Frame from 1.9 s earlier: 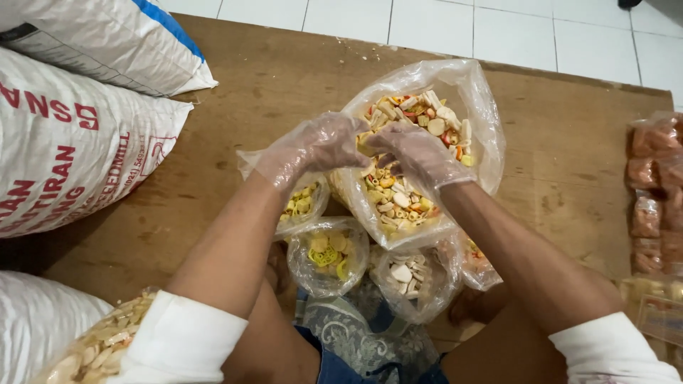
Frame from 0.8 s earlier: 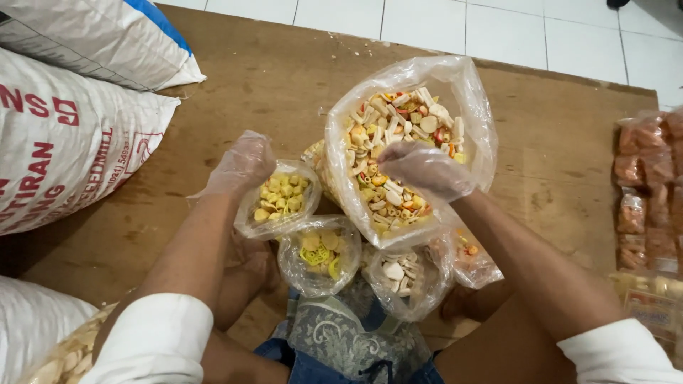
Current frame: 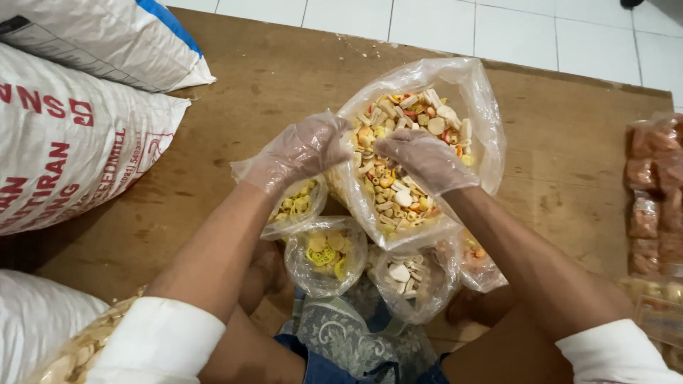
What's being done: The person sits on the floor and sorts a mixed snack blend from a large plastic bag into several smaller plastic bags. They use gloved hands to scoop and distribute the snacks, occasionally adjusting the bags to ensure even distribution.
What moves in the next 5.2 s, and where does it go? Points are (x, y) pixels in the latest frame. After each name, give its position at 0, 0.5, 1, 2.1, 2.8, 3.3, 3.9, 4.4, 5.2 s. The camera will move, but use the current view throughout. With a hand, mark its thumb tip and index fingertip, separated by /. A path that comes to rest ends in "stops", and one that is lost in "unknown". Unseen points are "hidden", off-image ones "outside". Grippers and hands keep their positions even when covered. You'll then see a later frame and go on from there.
left hand: (356, 157)/(352, 132) (316, 199)/(305, 189) (274, 190)/(264, 185) (303, 174)/(294, 168) (352, 180)/(348, 176) (327, 212)/(323, 199) (363, 158)/(344, 153) (385, 187)/(384, 186) (400, 231)/(404, 212)
right hand: (363, 148)/(375, 159) (373, 136)/(360, 149) (405, 114)/(387, 129) (428, 167)/(424, 174) (372, 163)/(374, 158) (396, 189)/(389, 176) (399, 208)/(389, 193) (452, 228)/(436, 211) (454, 217)/(436, 203)

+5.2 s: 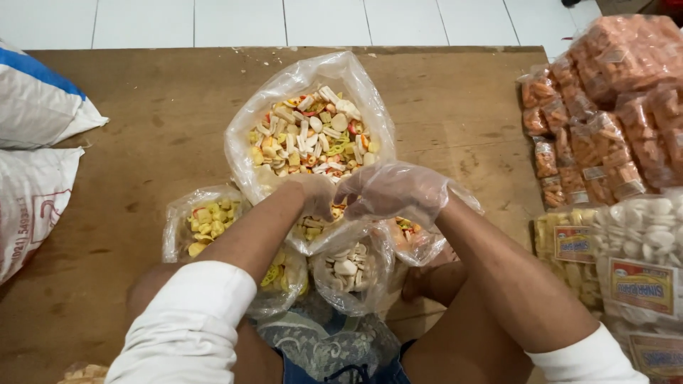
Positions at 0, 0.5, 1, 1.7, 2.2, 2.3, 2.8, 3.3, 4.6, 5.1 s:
left hand: (328, 230)/(330, 210) (353, 210)/(340, 208) (309, 214)/(306, 203) (314, 213)/(306, 203) (324, 181)/(329, 186) (323, 181)/(326, 186) (291, 211)/(290, 202) (315, 185)/(300, 178) (282, 186)/(273, 180) (314, 201)/(308, 199)
right hand: (342, 212)/(330, 201) (366, 141)/(367, 132) (356, 140)/(357, 131) (336, 186)/(351, 177) (328, 180)/(327, 170) (337, 181)/(337, 175) (349, 207)/(342, 209) (345, 191)/(339, 185) (332, 241)/(336, 245) (341, 228)/(334, 225)

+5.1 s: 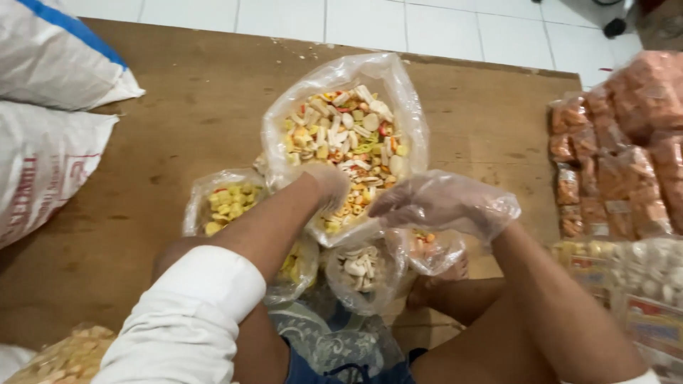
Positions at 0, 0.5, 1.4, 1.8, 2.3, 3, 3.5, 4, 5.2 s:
left hand: (338, 196)/(331, 194) (342, 184)/(339, 190) (315, 203)/(311, 194) (279, 245)/(272, 236) (298, 226)/(291, 219) (322, 208)/(317, 206) (326, 184)/(337, 160) (277, 239)/(272, 221) (331, 184)/(327, 181)
right hand: (374, 222)/(364, 219) (390, 215)/(377, 204) (354, 205)/(349, 201) (334, 219)/(335, 216) (332, 217)/(336, 220) (342, 209)/(345, 210) (322, 180)/(317, 181) (318, 221)/(305, 211) (312, 157)/(318, 172)

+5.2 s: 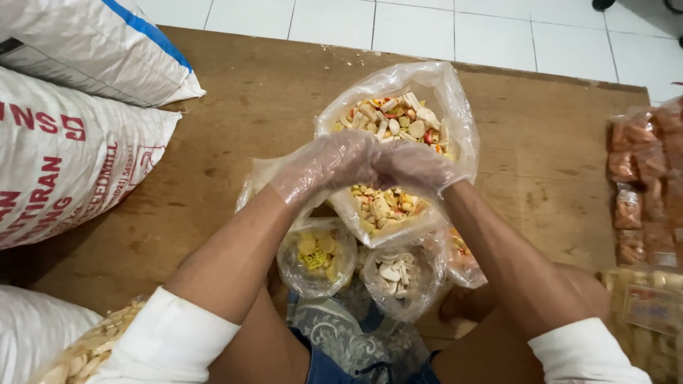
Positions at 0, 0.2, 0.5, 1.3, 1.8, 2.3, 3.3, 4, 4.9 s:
handful of mixed snack pieces: hidden hidden hidden hidden hidden hidden hidden (362, 153) (394, 178)
left hand: (379, 185)/(375, 182) (375, 173)/(372, 168) (320, 234)/(327, 222) (331, 212)/(330, 200) (372, 174)/(350, 165) (344, 212)/(329, 204) (330, 223)/(319, 203) (341, 199)/(334, 188) (372, 170)/(362, 165)
right hand: (360, 159)/(364, 174) (367, 161)/(364, 163) (370, 179)/(365, 183) (372, 199)/(375, 198) (365, 150)/(368, 169) (372, 185)/(363, 173) (370, 187)/(368, 187) (354, 170)/(350, 165) (376, 172)/(369, 170)

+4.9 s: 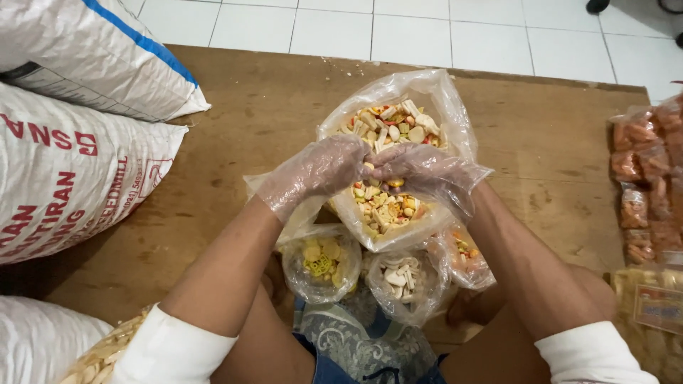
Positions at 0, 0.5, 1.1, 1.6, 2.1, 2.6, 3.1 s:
handful of mixed snack pieces: (393, 181) (391, 187) (399, 177) (400, 184) (396, 182) (402, 189) (412, 188)
left hand: (371, 174)/(362, 169) (364, 179)/(361, 182) (376, 182)/(375, 173) (371, 188)/(369, 184) (345, 234)/(342, 223) (382, 197)/(375, 188) (400, 202)/(393, 189)
right hand: (375, 176)/(368, 174) (374, 185)/(360, 181) (384, 166)/(375, 163) (382, 170)/(370, 167) (380, 171)/(362, 167) (383, 182)/(369, 171) (398, 187)/(375, 164)

